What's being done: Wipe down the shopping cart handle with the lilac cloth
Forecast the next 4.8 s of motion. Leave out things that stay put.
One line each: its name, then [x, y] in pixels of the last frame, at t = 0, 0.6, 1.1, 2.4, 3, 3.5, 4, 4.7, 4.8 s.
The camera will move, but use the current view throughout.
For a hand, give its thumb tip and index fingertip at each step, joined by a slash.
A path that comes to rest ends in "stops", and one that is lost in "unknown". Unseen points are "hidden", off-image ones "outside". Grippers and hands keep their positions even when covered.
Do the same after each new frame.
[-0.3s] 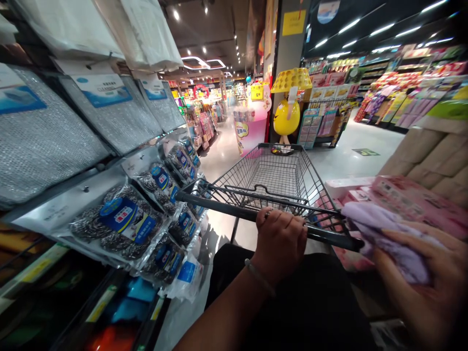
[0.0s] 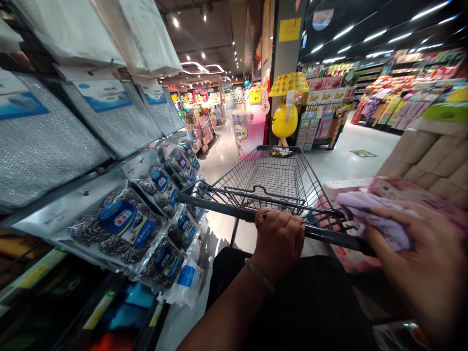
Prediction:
metal shopping cart: [272, 191] [266, 184] [258, 184] [271, 187] [264, 191] [261, 195] [266, 199] [273, 190] [273, 189]
lilac cloth: [373, 216] [334, 207] [311, 218] [306, 228] [301, 239] [278, 237] [262, 241] [236, 208] [232, 204]
left hand: [303, 229]/[304, 225] [287, 209]/[288, 211] [263, 208]/[267, 211] [279, 232]/[276, 245] [275, 245]/[273, 256] [256, 254]/[249, 267] [239, 253]/[234, 264] [220, 218]/[226, 216] [225, 218]/[229, 213]
right hand: [366, 223]/[372, 210] [335, 211]/[328, 201] [314, 224]/[309, 213] [310, 239]/[307, 229] [308, 252]/[305, 243] [286, 260]/[282, 253] [274, 264]/[265, 256] [236, 226]/[230, 221] [235, 223]/[229, 218]

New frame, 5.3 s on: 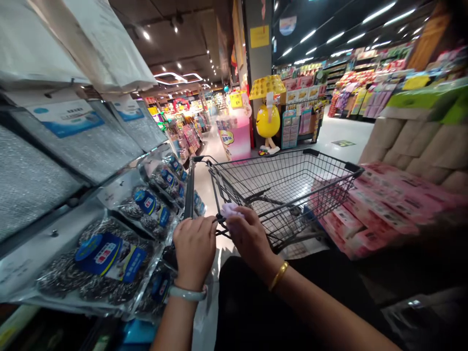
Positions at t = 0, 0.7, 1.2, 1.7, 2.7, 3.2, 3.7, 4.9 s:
metal shopping cart: [269, 191] [269, 196] [268, 193] [274, 193] [273, 188] [279, 194] stops
lilac cloth: [231, 212] [232, 224] [243, 227] [263, 219] [279, 216] [272, 221] [258, 227] [259, 230]
left hand: [218, 224]/[217, 222] [215, 225]/[216, 220] [217, 225]/[218, 217] [264, 218]/[269, 204] [272, 211]/[264, 215] [268, 212]/[260, 220] [265, 211]/[256, 219] [260, 214]/[252, 214]
right hand: [235, 226]/[228, 223] [235, 243]/[228, 244] [245, 242]/[239, 241] [262, 232]/[256, 227] [276, 225]/[274, 219] [268, 234]/[269, 225] [254, 246]/[251, 234] [258, 245]/[254, 238]

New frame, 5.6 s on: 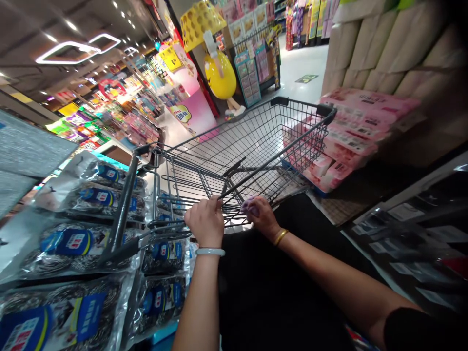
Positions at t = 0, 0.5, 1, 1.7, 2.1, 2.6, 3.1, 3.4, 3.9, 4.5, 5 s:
lilac cloth: [249, 208] [257, 200] [260, 191] [266, 178] [272, 174] [280, 179] [283, 183] [292, 161] [294, 162] [297, 157] [292, 162]
left hand: [219, 200]/[217, 197] [251, 173]/[243, 169] [252, 175]/[245, 183] [252, 176]/[245, 184] [252, 176]/[245, 184] [254, 179]/[245, 184] [284, 162]/[275, 150] [284, 153]/[276, 158] [283, 157]/[275, 159] [275, 163]/[263, 164] [271, 165]/[257, 169]
right hand: [245, 209]/[246, 205] [252, 200]/[253, 194] [255, 195]/[255, 188] [267, 183]/[265, 178] [274, 178]/[273, 173] [280, 185]/[280, 181] [283, 178]/[282, 179] [287, 164]/[290, 159] [294, 161]/[295, 157] [296, 160]/[297, 154] [295, 168]/[295, 162]

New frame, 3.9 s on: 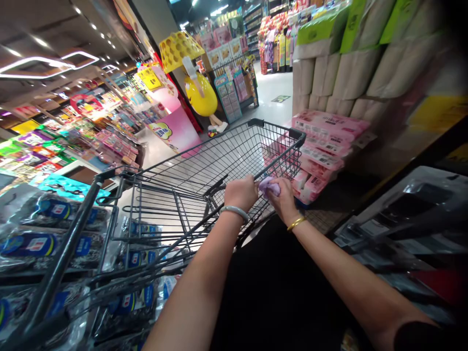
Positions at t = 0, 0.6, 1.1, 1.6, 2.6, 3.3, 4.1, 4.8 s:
metal shopping cart: [203, 187] [208, 185] [209, 187] [215, 185] [217, 174] [211, 182] [210, 186] [210, 181]
lilac cloth: [269, 186] [271, 182] [267, 187] [277, 193] [276, 192] [262, 204] [274, 212] [273, 208]
left hand: [258, 183]/[251, 183] [250, 189]/[240, 189] [246, 192]/[234, 195] [261, 188]/[253, 175] [259, 194]/[252, 186] [245, 199]/[245, 189] [265, 201]/[266, 186] [259, 202]/[259, 190]
right hand: [269, 185]/[270, 182] [271, 185]/[271, 179] [270, 194]/[270, 187] [280, 193]/[280, 189] [277, 197]/[277, 191] [264, 216]/[259, 215] [282, 219]/[274, 216] [287, 219]/[276, 216]

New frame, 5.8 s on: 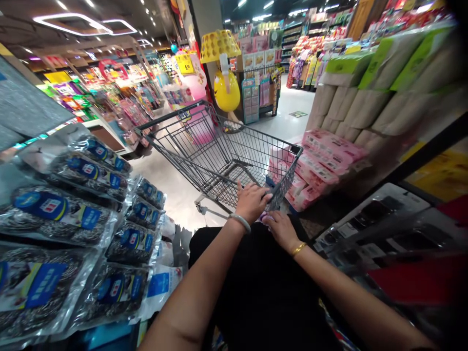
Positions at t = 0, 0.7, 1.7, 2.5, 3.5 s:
metal shopping cart: [225, 161] [228, 165] [224, 166] [221, 166] [219, 169]
lilac cloth: [265, 217] [256, 224] [253, 209] [256, 204] [262, 209]
left hand: [270, 194]/[268, 193] [252, 204]/[248, 205] [242, 210]/[234, 218] [244, 212]/[244, 214] [246, 213]/[244, 215]
right hand: [270, 224]/[263, 222] [259, 226]/[254, 222] [258, 216]/[255, 212] [258, 211]/[259, 200] [264, 211]/[262, 207]

